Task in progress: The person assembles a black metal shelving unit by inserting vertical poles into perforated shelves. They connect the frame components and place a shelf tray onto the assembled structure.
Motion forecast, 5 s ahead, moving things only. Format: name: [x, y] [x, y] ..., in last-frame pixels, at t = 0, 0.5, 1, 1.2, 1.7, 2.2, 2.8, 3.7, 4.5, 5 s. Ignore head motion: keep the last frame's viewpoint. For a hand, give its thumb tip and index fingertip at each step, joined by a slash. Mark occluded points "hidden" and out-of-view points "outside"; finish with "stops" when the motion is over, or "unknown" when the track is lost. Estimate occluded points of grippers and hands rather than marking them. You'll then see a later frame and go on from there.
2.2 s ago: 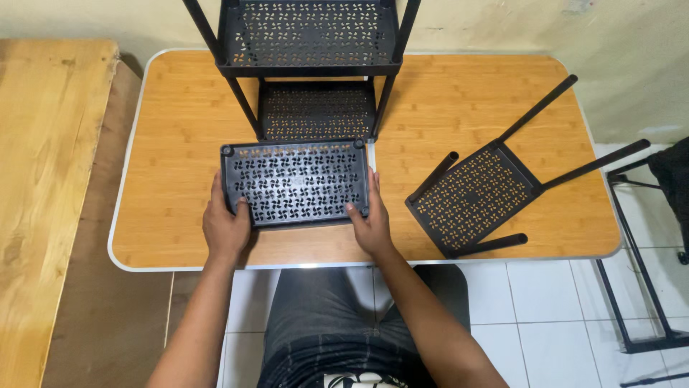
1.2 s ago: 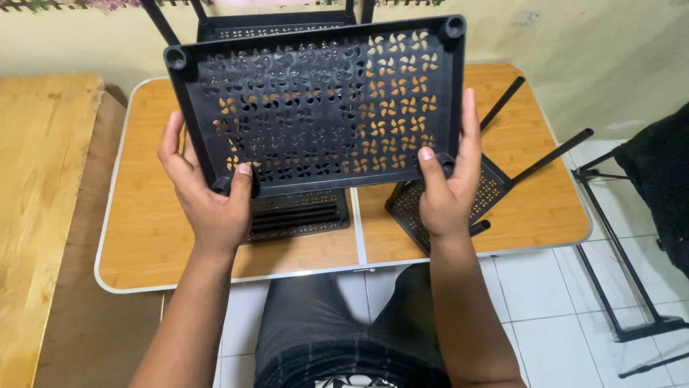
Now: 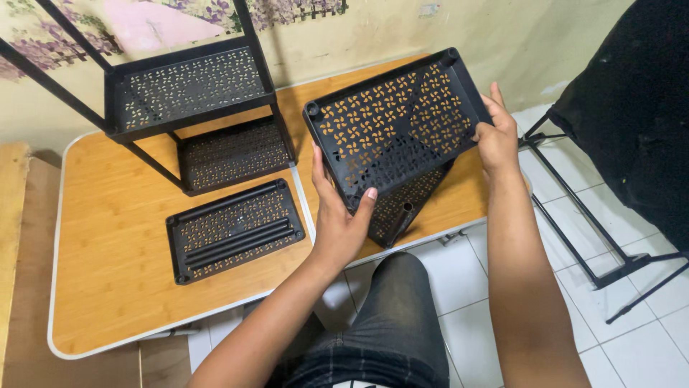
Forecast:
black perforated shelf tray: [396, 125] [404, 123] [414, 122] [414, 123] [412, 128] [408, 134] [405, 141] stops
black shelf with four upright poles: [403, 196] [403, 196] [393, 195] [389, 198] stops
left hand: [371, 190]/[312, 148] [363, 174]/[315, 129] [355, 152]/[318, 108] [349, 148]/[319, 105] [343, 148]/[319, 100] [345, 162]/[309, 119] [336, 168]/[309, 134] [332, 168]/[331, 151] [334, 167]/[330, 159] [335, 167]/[331, 161]
right hand: [477, 134]/[473, 93] [486, 143]/[488, 100] [491, 158]/[494, 114] [490, 164]/[495, 120] [486, 173]/[500, 134] [487, 159]/[493, 131] [502, 156]/[490, 135] [498, 158]/[494, 132] stops

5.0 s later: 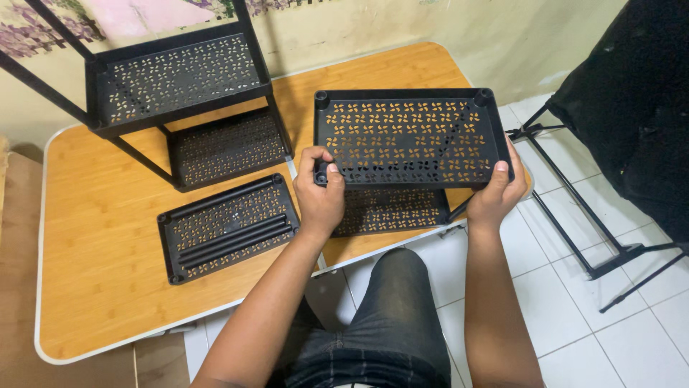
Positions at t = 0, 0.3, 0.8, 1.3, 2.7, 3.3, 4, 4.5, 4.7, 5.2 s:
left hand: [334, 166]/[330, 159] [334, 165]/[329, 161] [320, 169]/[328, 160] [319, 169]/[326, 152] [329, 178]/[328, 162] [330, 177]/[328, 162] [327, 177]/[327, 163] [320, 166]/[323, 153] [316, 161]/[319, 148] [309, 160]/[313, 147]
right hand: [502, 160]/[499, 132] [504, 162]/[500, 134] [518, 170]/[502, 130] [525, 168]/[505, 133] [512, 167]/[502, 140] [512, 168]/[501, 142] [511, 170]/[502, 144] [508, 175]/[500, 148] [502, 178]/[497, 150] [493, 182]/[489, 158]

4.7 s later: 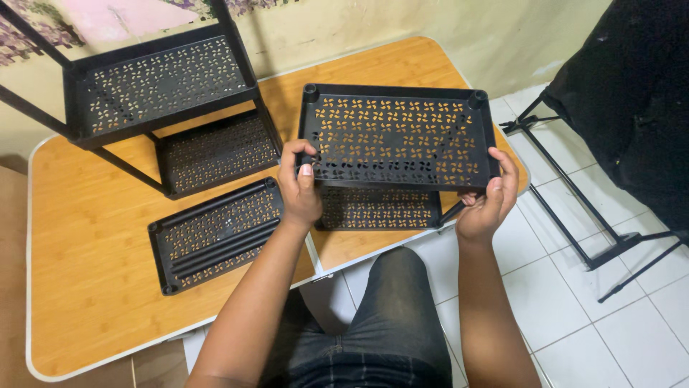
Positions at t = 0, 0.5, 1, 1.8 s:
right hand: [498, 177]/[492, 148] [488, 182]/[484, 157] [496, 181]/[486, 163] [493, 178]/[482, 162]

